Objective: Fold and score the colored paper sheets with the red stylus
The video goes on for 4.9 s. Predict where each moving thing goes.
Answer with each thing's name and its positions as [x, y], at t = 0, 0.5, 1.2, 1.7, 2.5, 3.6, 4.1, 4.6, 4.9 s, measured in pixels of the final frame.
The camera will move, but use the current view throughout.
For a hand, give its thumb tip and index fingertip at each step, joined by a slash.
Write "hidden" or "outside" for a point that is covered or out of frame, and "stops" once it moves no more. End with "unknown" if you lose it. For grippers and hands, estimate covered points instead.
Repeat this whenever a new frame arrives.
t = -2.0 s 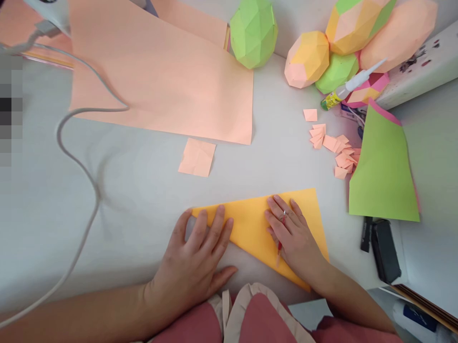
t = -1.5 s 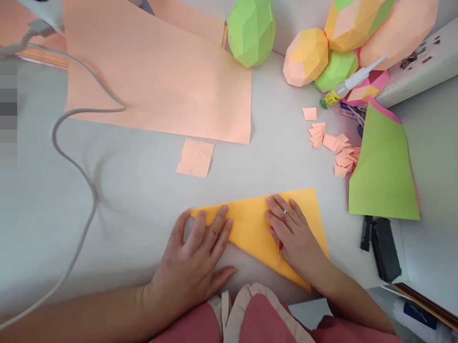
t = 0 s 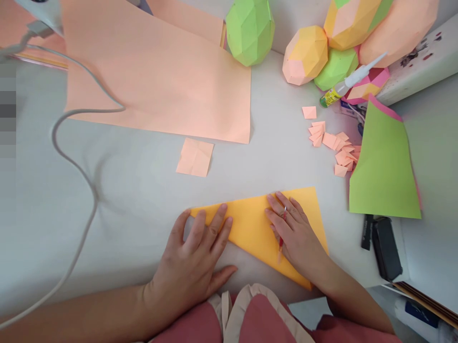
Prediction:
red stylus: [281, 242] [281, 242] [281, 239] [280, 239] [280, 233] [278, 229] [278, 228] [277, 230] [276, 233]
left hand: [234, 261]/[229, 220] [235, 260]/[229, 220] [233, 265]/[212, 218] [221, 246]/[190, 214] [214, 278]/[229, 232] [258, 322]/[281, 292] [276, 319]/[299, 305] [246, 229]/[251, 202] [251, 237]/[250, 199]
right hand: [285, 227]/[265, 213] [281, 226]/[263, 212] [276, 222]/[264, 209] [275, 222]/[266, 212] [275, 219]/[265, 215] [274, 217]/[268, 218] [274, 219]/[268, 218] [274, 218]/[266, 216] [270, 221]/[262, 210]

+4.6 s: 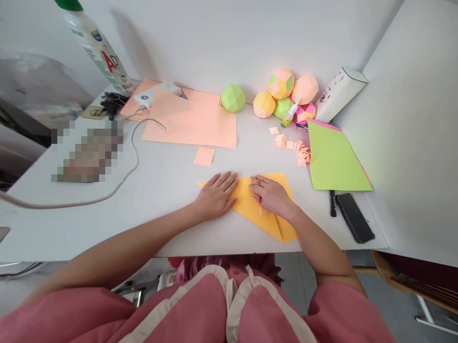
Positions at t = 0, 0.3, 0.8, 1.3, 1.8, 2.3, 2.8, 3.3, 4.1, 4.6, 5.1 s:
folded yellow paper sheet: [249, 200] [249, 199] [244, 197] [256, 198] [265, 200] [264, 202] [263, 201] [262, 201] [262, 201] [257, 186] [256, 185]
red stylus: [260, 201] [258, 201] [249, 204] [262, 218] [293, 194] [281, 172] [279, 174] [278, 174] [284, 164] [279, 211] [291, 249]
left hand: [236, 196]/[239, 182] [240, 204]/[238, 181] [241, 203]/[239, 180] [251, 199]/[248, 183] [265, 209]/[261, 186] [267, 209]/[261, 186] [267, 208]/[261, 185] [267, 207]/[261, 186] [265, 208]/[260, 186] [254, 195]/[252, 179] [256, 200]/[255, 190]
right hand: [255, 192]/[251, 193] [252, 191]/[247, 187] [245, 200]/[243, 191] [261, 214]/[258, 206] [278, 193]/[274, 200] [265, 170]/[271, 175] [265, 172]/[271, 176] [264, 172]/[271, 176] [271, 160]/[274, 166] [266, 208]/[261, 204] [274, 238]/[268, 240]

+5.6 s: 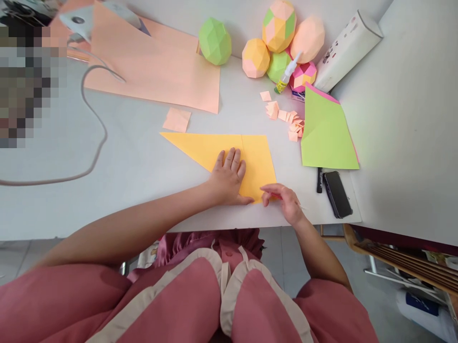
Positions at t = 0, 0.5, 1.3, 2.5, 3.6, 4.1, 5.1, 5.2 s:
folded yellow paper sheet: [238, 160] [235, 160] hidden [236, 159] [215, 176] [211, 177] [204, 175] [200, 171]
red stylus: [280, 197] [276, 209] [274, 208] [287, 191] [189, 124] [247, 127] [248, 172] [252, 169]
small creased peach paper square: [177, 120] [177, 120] [177, 120] [177, 120] [176, 117] [231, 117] [236, 153] [235, 153]
right hand: [280, 189]/[260, 194] [258, 204]/[269, 209] [257, 203]/[268, 209] [276, 185]/[277, 189] [180, 129]/[177, 122] [227, 122]/[230, 128] [240, 161]/[232, 158] [242, 160]/[234, 158]

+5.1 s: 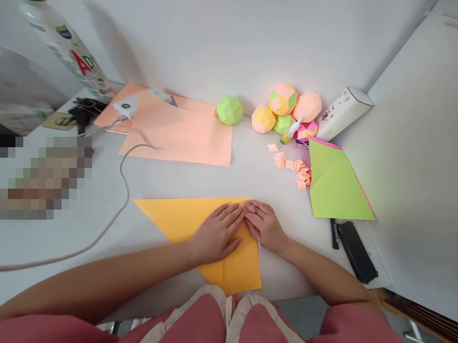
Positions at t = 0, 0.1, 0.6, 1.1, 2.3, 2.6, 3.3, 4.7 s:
folded yellow paper sheet: [213, 236] [210, 232] [202, 225] [198, 223] stops
red stylus: [258, 232] [261, 228] [260, 224] [259, 225] [267, 213] stops
left hand: [241, 238]/[246, 217] [242, 247]/[247, 217] [244, 251]/[241, 213] [244, 239]/[242, 210] [243, 250]/[243, 216] stops
right hand: [249, 218]/[241, 216] [251, 218]/[244, 215] [252, 221]/[244, 215] [252, 220]/[245, 216] [256, 212]/[249, 210] [256, 210]/[251, 209] [255, 211]/[251, 210] [256, 212]/[250, 206]

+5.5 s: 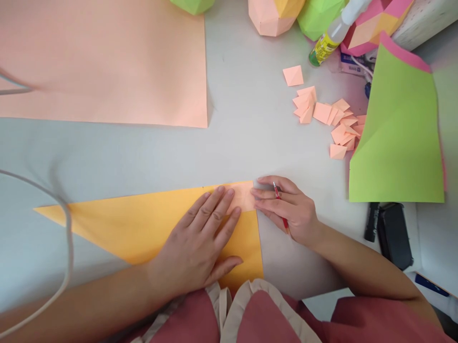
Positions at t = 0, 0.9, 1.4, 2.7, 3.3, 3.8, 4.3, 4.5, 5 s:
folded yellow paper sheet: [168, 230] [168, 230] [167, 230] [175, 222] stops
red stylus: [282, 212] [282, 213] [282, 213] [242, 188] stops
left hand: [241, 256]/[240, 210] [241, 255]/[239, 210] [243, 257]/[237, 210] [246, 262]/[237, 203] stops
right hand: [262, 205]/[252, 205] [263, 205]/[252, 205] [262, 206]/[252, 205] [210, 184]/[228, 188] [209, 186]/[229, 191] stops

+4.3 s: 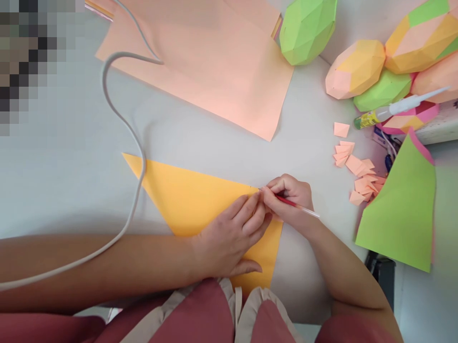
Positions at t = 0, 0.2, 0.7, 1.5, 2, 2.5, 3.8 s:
folded yellow paper sheet: [211, 212] [211, 212] [212, 212] [218, 217] [225, 203] [233, 199] [241, 194]
red stylus: [289, 202] [289, 202] [290, 202] [325, 200] [278, 219] [287, 290] [293, 243]
small creased peach paper square: [271, 212] [271, 212] [272, 212] [276, 205] [273, 187] [263, 256] [270, 247]
left hand: [262, 270]/[270, 212] [261, 270]/[270, 212] [262, 269]/[270, 212] [264, 260]/[268, 213] [267, 218]/[268, 193] [265, 193]/[260, 189] [247, 260]/[262, 255]
right hand: [263, 192]/[275, 201] [263, 192]/[275, 201] [263, 192]/[275, 201] [313, 180]/[296, 173] [265, 209]/[267, 185] [277, 270]/[263, 263] [271, 251]/[276, 225]

